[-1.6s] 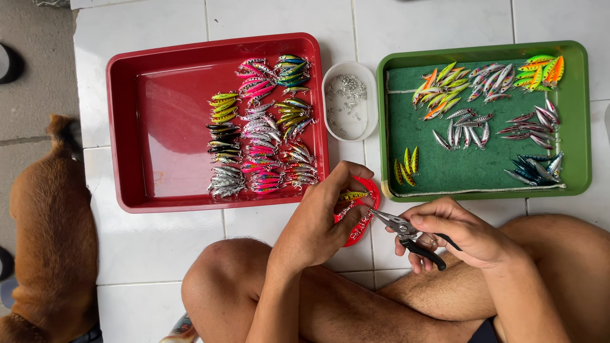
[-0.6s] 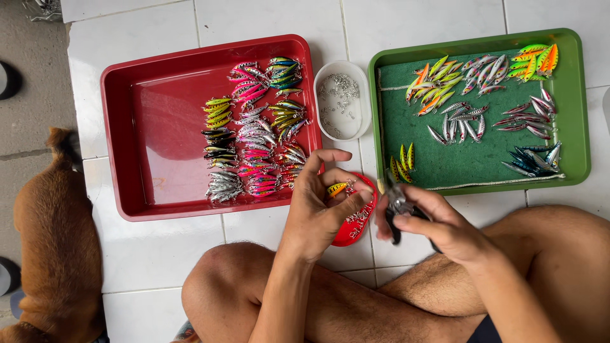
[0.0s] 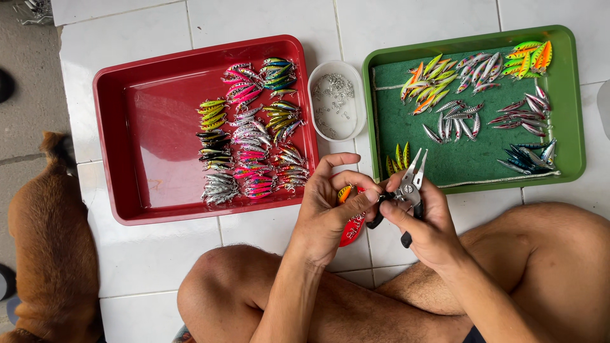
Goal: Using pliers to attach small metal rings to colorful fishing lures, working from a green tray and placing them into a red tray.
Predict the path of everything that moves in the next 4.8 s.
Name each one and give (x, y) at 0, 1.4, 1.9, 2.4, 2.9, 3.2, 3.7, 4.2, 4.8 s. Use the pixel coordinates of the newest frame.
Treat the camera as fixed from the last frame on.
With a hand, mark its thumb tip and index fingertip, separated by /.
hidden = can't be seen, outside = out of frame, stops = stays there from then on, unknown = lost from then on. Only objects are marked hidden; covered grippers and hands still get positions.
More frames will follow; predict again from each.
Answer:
black-handled metal pliers: (407, 191) (381, 218) (395, 238) (384, 225) (386, 213) (403, 194) (388, 201) (379, 203) (375, 203)
yellow spotted fishing lure: (344, 194) (339, 192) (345, 196) (347, 196) (349, 185) (350, 180) (351, 174) (352, 168) (355, 171)
left hand: (379, 196)/(360, 160) (365, 189)/(350, 160) (371, 197)/(357, 161) (372, 195)/(359, 166) (366, 192)/(348, 160) (332, 201)/(335, 182) (331, 182)/(332, 178) (358, 181)/(360, 169) (362, 184)/(366, 174)
right hand: (380, 205)/(388, 189) (387, 229)/(367, 237) (401, 226)/(375, 250) (394, 231)/(365, 241) (396, 209)/(374, 228) (409, 181)/(386, 192) (392, 188)/(371, 198) (379, 199)/(366, 222) (376, 200)/(370, 227)

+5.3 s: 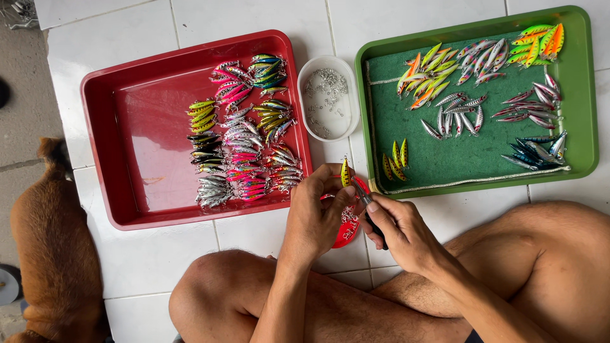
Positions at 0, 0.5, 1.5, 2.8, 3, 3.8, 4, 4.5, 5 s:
black-handled metal pliers: (368, 205) (379, 217) (369, 197) (379, 211) (374, 207) (447, 135) (408, 145) (402, 164) (388, 217)
yellow spotted fishing lure: (345, 173) (349, 173) (351, 176) (245, 167) (174, 111) hidden hidden hidden hidden
yellow spotted fishing lure: (404, 152) (404, 152) (404, 152) (404, 152) (404, 152) (404, 152) (386, 150) (340, 146) (294, 141)
left hand: (353, 188)/(356, 176) (353, 187)/(357, 174) (353, 188)/(360, 186) (233, 190)/(246, 168) (171, 121)/(172, 114) (197, 109)/(202, 103) (200, 109)/(205, 104) (352, 175)/(347, 164) (287, 153)/(299, 161)
right hand: (370, 203)/(365, 233) (379, 202)/(362, 225) (375, 210)/(378, 218) (380, 197)/(361, 214) (376, 196)/(357, 211) (428, 149)/(433, 143) (404, 153)/(407, 147) (374, 177)/(381, 166) (388, 243)/(383, 205)

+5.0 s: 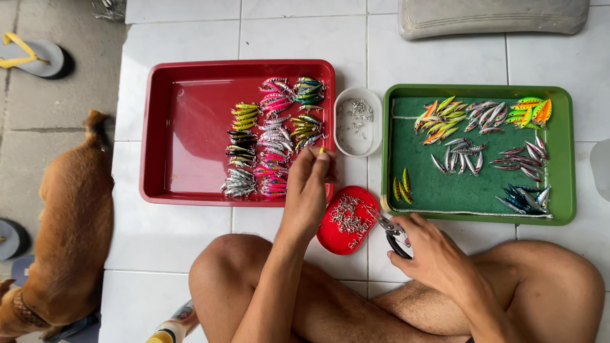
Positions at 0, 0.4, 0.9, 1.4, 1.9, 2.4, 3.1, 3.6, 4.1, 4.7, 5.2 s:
black-handled metal pliers: (393, 232) (387, 223) (396, 233) (431, 241) (430, 245) (414, 200) (439, 192) (444, 229) (440, 199) (397, 226) (403, 233)
yellow spotted fishing lure: (321, 152) (327, 165) (352, 181) (351, 193) (364, 201) (364, 189) (370, 195) (367, 202) (367, 196) (354, 186) (356, 189)
left hand: (325, 152)/(334, 162) (339, 148)/(337, 177) (356, 174)/(325, 198) (366, 199)/(376, 200) (378, 209)/(382, 214) (381, 186)/(383, 196) (396, 191)/(409, 195) (402, 203)/(404, 212) (397, 199)/(399, 205) (385, 186)/(385, 193) (385, 190)/(386, 193)
right hand: (390, 255)/(390, 221) (395, 244)/(392, 219) (391, 250)/(386, 229) (463, 230)/(428, 222) (457, 233)/(423, 228) (408, 239)/(400, 205) (404, 217)/(413, 190) (413, 217)/(426, 208) (423, 223)/(415, 197) (404, 239)/(375, 224) (421, 232)/(380, 243)

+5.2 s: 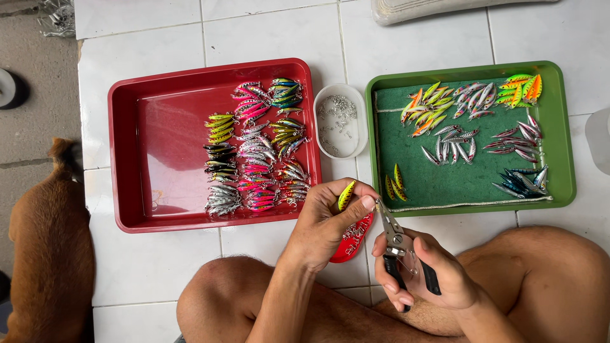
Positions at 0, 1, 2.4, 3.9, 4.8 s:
black-handled metal pliers: (398, 244) (385, 236) (390, 215) (380, 221) (391, 231)
left hand: (374, 200)/(376, 202) (378, 200)/(385, 203) (361, 188)/(369, 190) (357, 188)/(361, 197) (357, 190)/(362, 199)
right hand: (418, 242)/(375, 256) (405, 251)/(361, 230) (404, 225)/(369, 210) (393, 224)/(370, 232) (402, 222)/(372, 249)

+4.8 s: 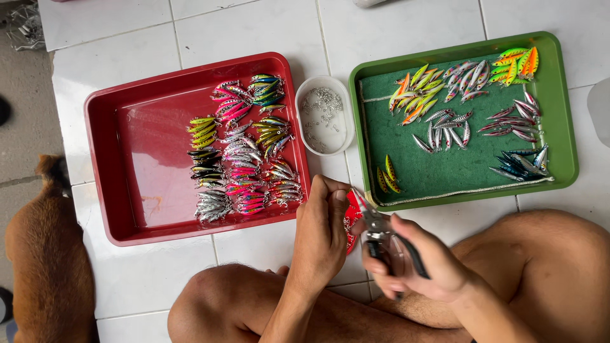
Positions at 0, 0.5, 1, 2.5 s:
black-handled metal pliers: (377, 229) (374, 226) (389, 206) (411, 232)
left hand: (339, 190)/(345, 198) (340, 190)/(348, 198) (306, 181)/(314, 178) (351, 221)/(343, 188)
right hand: (389, 219)/(360, 248) (386, 220)/(359, 242) (382, 225)/(384, 201) (411, 248)/(417, 230)

